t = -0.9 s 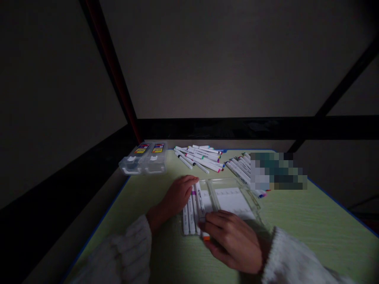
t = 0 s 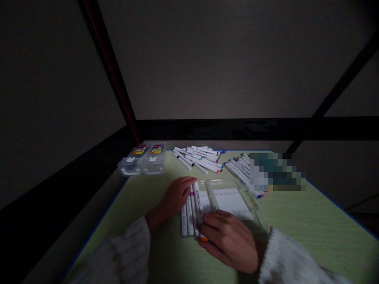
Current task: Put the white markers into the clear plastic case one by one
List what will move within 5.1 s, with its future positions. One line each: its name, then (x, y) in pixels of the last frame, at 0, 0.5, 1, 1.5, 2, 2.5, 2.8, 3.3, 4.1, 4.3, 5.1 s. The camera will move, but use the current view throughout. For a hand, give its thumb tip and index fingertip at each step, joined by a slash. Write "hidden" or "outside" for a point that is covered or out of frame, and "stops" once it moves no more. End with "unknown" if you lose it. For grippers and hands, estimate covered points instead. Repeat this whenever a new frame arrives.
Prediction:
white marker with orange end: (199, 209) (199, 208) (200, 208) (199, 203) (198, 201) (196, 197) (195, 190) (200, 182) (207, 179) (213, 175) (252, 172)
left hand: (190, 188)/(198, 181) (189, 188)/(197, 178) (189, 189)/(197, 179) (188, 188)/(195, 174) (187, 187)/(194, 173) (183, 184)/(189, 170) (179, 182)/(183, 167) (176, 180)/(180, 167) (180, 183)/(187, 173) (183, 184)/(190, 174) (184, 186)/(193, 180)
right hand: (200, 243)/(200, 236) (200, 242)/(199, 235) (201, 242)/(200, 237) (203, 235)/(202, 233) (204, 233)/(202, 229) (204, 226)/(196, 215) (209, 217)/(200, 205) (221, 198)/(212, 190) (229, 186)/(228, 182) (234, 183)/(234, 179) (260, 181)/(266, 179)

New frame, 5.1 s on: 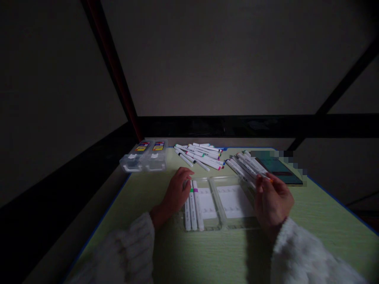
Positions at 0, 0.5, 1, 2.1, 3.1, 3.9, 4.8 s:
left hand: (187, 182)/(195, 176) (188, 182)/(196, 178) (190, 182)/(197, 182) (189, 173)/(193, 170) (195, 175)/(197, 167) (194, 175)/(194, 175) (190, 173)/(189, 178)
right hand: (263, 177)/(268, 176) (261, 176)/(273, 174) (256, 175)/(263, 173) (212, 215)/(208, 220) (209, 218)/(207, 223) (207, 219)/(204, 223) (206, 221)/(204, 226)

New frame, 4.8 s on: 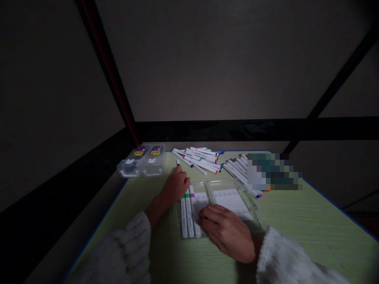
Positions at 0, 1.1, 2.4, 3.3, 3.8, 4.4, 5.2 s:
white marker with black band: (179, 168) (181, 170) (195, 185) (208, 189) (204, 188) (195, 198) (194, 204)
left hand: (187, 178)/(186, 183) (181, 171)/(185, 171) (192, 195)/(197, 194) (199, 205)/(202, 206) (206, 217)/(212, 213) (191, 180)/(189, 171) (196, 182)/(188, 177)
right hand: (202, 226)/(201, 231) (202, 226)/(201, 231) (208, 220)/(198, 217) (210, 219)/(199, 192) (210, 216)/(196, 194) (206, 226)/(188, 209) (196, 239)/(189, 216)

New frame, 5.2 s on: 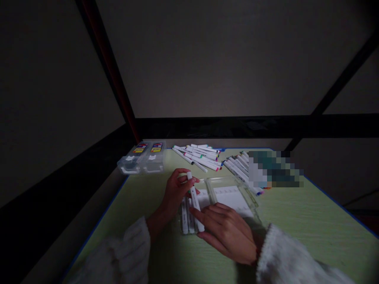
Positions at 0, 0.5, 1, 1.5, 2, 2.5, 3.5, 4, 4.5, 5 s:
white marker with black band: (195, 200) (195, 202) (196, 202) (197, 205) stops
left hand: (197, 179)/(189, 173) (199, 180)/(191, 175) (189, 175)/(191, 176) (192, 179)/(195, 177) (196, 182)/(198, 178) (199, 192)/(197, 180) (197, 195)/(196, 185) (196, 194)/(197, 187) stops
right hand: (197, 235)/(190, 213) (196, 238)/(189, 214) (198, 236)/(192, 214) (198, 239)/(192, 219) (202, 242)/(195, 225) (200, 239)/(197, 234) (198, 238)/(199, 236) (198, 236)/(197, 225) stops

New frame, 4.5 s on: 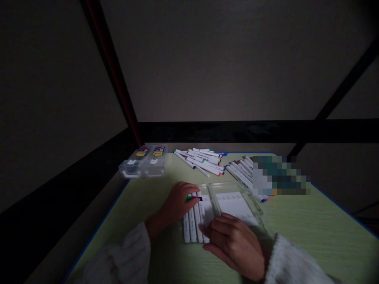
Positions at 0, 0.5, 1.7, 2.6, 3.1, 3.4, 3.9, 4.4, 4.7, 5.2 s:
right hand: (200, 247)/(200, 231) (201, 245)/(200, 233) (212, 244)/(201, 230) (213, 243)/(201, 229) (213, 244)/(202, 229) (210, 242)/(200, 232) (209, 247)/(196, 240) (208, 244)/(199, 240) stops

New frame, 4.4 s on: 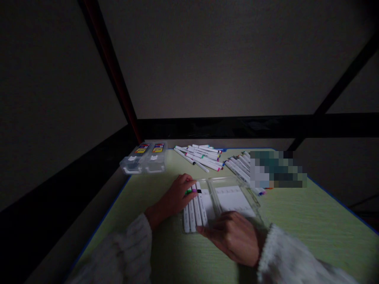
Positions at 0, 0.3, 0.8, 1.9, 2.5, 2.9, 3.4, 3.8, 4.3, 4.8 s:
right hand: (206, 234)/(198, 231) (204, 232)/(198, 228) (206, 233)/(199, 229) (214, 238)/(209, 235) (215, 242)/(209, 236) (214, 238)/(208, 237) (212, 240)/(208, 239) (212, 238)/(207, 237) (216, 239)/(203, 228) (216, 234)/(203, 231)

